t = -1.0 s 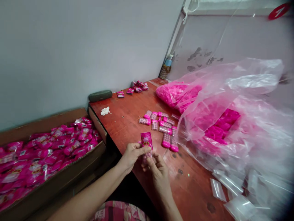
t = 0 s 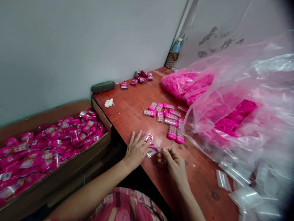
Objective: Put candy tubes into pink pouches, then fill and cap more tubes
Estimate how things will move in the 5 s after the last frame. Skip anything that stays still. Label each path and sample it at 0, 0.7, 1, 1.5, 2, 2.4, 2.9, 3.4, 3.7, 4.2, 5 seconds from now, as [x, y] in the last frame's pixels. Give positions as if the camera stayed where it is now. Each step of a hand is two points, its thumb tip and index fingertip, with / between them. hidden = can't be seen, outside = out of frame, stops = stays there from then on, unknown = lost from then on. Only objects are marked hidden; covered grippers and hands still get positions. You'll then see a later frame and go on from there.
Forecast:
pink printed pouch: [149, 142] [152, 140] [152, 143] [145, 134] [152, 136] [155, 136] [153, 134] [154, 135] [151, 138] [99, 123] hidden
pink-capped candy tube: [172, 133] [172, 133] [173, 134] [166, 144] [156, 150] [158, 150] [155, 147] [155, 146] [152, 145] [101, 123] hidden
left hand: [153, 150]/[154, 142] [153, 144]/[153, 147] [152, 143]/[149, 147] [145, 131]/[144, 134] [152, 133]/[152, 138] [161, 143]/[157, 149] [157, 141]/[156, 146] [158, 143]/[157, 150] [154, 145]/[155, 150] [105, 131]/[118, 126] [146, 143]/[150, 141]
right hand: [164, 148]/[162, 153] [159, 142]/[159, 140] [178, 134]/[167, 128] [164, 146]/[165, 145] [155, 153]/[154, 154] [156, 153]/[155, 156] [156, 153]/[154, 148] [156, 152]/[155, 152] [154, 155]/[156, 149] [159, 149]/[159, 146] [156, 148]/[155, 150]

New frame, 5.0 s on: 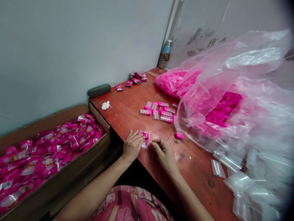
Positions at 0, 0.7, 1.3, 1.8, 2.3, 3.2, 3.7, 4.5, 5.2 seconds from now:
pink printed pouch: [144, 139] [145, 137] [140, 131] [141, 131] [145, 129] [146, 131] [102, 125] hidden hidden
pink-capped candy tube: [179, 132] [179, 132] [166, 136] [149, 143] [147, 141] [148, 139] [105, 125] hidden hidden
pink printed pouch: hidden hidden hidden hidden hidden hidden [142, 138] [150, 135] [133, 132]
left hand: [143, 140]/[147, 138] [146, 137]/[146, 140] [138, 128]/[139, 130] [141, 129]/[141, 131] [149, 133]/[148, 136] [150, 137]/[151, 143] [107, 129]/[117, 126] [147, 140]/[148, 131] [135, 129]/[134, 134]
right hand: [153, 143]/[152, 145] [162, 131]/[156, 129] [168, 140]/[171, 141] [150, 149]/[152, 151] [148, 147]/[151, 149] [152, 146]/[152, 143] [153, 142]/[154, 144] [151, 135]/[154, 131] [152, 114]/[157, 113]

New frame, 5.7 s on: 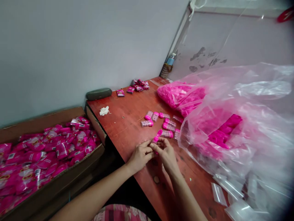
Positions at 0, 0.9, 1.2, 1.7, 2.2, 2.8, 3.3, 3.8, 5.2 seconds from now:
pink printed pouch: [138, 147] [147, 148] [147, 150] [148, 149] [143, 143] [150, 145] [153, 143] [157, 145] hidden
pink-capped candy tube: [155, 141] [159, 152] [163, 154] [164, 162] [164, 160] [158, 161] [156, 160] [159, 159] hidden
left hand: [157, 152]/[159, 156] [159, 161]/[159, 167] [161, 165]/[161, 171] [147, 147]/[146, 150] [142, 143]/[143, 144] [149, 144]/[149, 146] [157, 151]/[155, 152] [161, 155]/[159, 160] [143, 155]/[147, 151]
right hand: [153, 143]/[156, 139] [158, 153]/[156, 141] [162, 152]/[157, 146] [164, 153]/[163, 147] [163, 165]/[166, 155] [158, 164]/[155, 162] [155, 164]/[153, 162] [158, 164]/[155, 163] [158, 159]/[156, 164]

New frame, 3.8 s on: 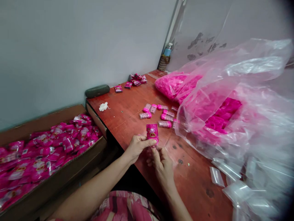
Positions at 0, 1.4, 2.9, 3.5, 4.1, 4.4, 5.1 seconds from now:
pink printed pouch: hidden [142, 143] [136, 132] [137, 130] [142, 130] [144, 132] [144, 133]
pink-capped candy tube: [165, 124] [165, 124] [159, 133] [146, 143] [146, 144] [146, 146] [146, 143]
left hand: [156, 140]/[155, 146] [141, 144]/[144, 140] [135, 132]/[135, 134] [136, 131]/[137, 132] [144, 135]/[143, 142] [147, 139]/[146, 147] [147, 140]/[149, 145]
right hand: [154, 149]/[152, 149] [154, 146]/[153, 150] [159, 132]/[165, 126] [145, 146]/[144, 147] [144, 146]/[144, 149] [147, 147]/[145, 149] [150, 149]/[150, 143]

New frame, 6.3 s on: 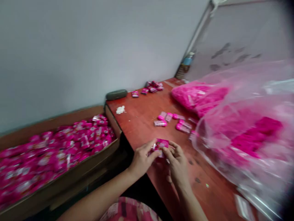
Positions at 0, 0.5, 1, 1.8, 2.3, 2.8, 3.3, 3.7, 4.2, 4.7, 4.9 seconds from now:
pink printed pouch: [161, 144] [153, 143] [150, 138] [158, 139] [163, 142] [163, 144] [163, 145] [161, 145] [162, 149] [161, 152] [149, 142]
pink-capped candy tube: [183, 128] [183, 127] [172, 146] [163, 154] [165, 156] [166, 158] [167, 158] [164, 159] [164, 164] [164, 159] [152, 147]
left hand: [160, 152]/[160, 143] [157, 146]/[155, 150] [149, 137]/[149, 138] [163, 146]/[161, 152] [168, 151]/[167, 159] [167, 153]/[166, 159] [165, 150]/[165, 156] [165, 152]/[163, 158] [166, 157]/[163, 163] [169, 160]/[166, 163] [152, 148]/[151, 150]
right hand: [165, 148]/[168, 143] [183, 129]/[182, 126] [171, 145]/[174, 150] [162, 156]/[161, 157] [164, 157]/[164, 157] [164, 159]/[164, 160] [165, 160]/[165, 160] [166, 159]/[163, 163] [166, 162]/[163, 168] [168, 164]/[167, 162] [165, 161]/[166, 161]

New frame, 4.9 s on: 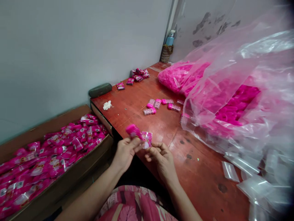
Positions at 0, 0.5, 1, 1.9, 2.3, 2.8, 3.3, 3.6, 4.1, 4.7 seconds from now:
pink printed pouch: [147, 139] [147, 138] [149, 135] [134, 131] [134, 126] [140, 127] [142, 127] [143, 127] [146, 127] [148, 130]
pink-capped candy tube: hidden hidden hidden [183, 117] [183, 117] [154, 137] [149, 141] [149, 141] [149, 141] [151, 139]
left hand: [137, 137]/[137, 139] [147, 143]/[150, 137] [148, 142]/[149, 133] [135, 133]/[135, 134] [136, 127]/[135, 127] [140, 127]/[140, 128] [141, 126]/[142, 130] [144, 128]/[145, 133] [150, 132]/[150, 136] [152, 135]/[153, 139]
right hand: [152, 146]/[154, 146] [158, 145]/[156, 148] [151, 136]/[155, 131] [182, 109]/[180, 109] [178, 119]/[184, 119] [156, 138]/[155, 137] [150, 142]/[152, 140] [150, 141]/[152, 139] [153, 141]/[156, 139] [154, 146]/[158, 140]

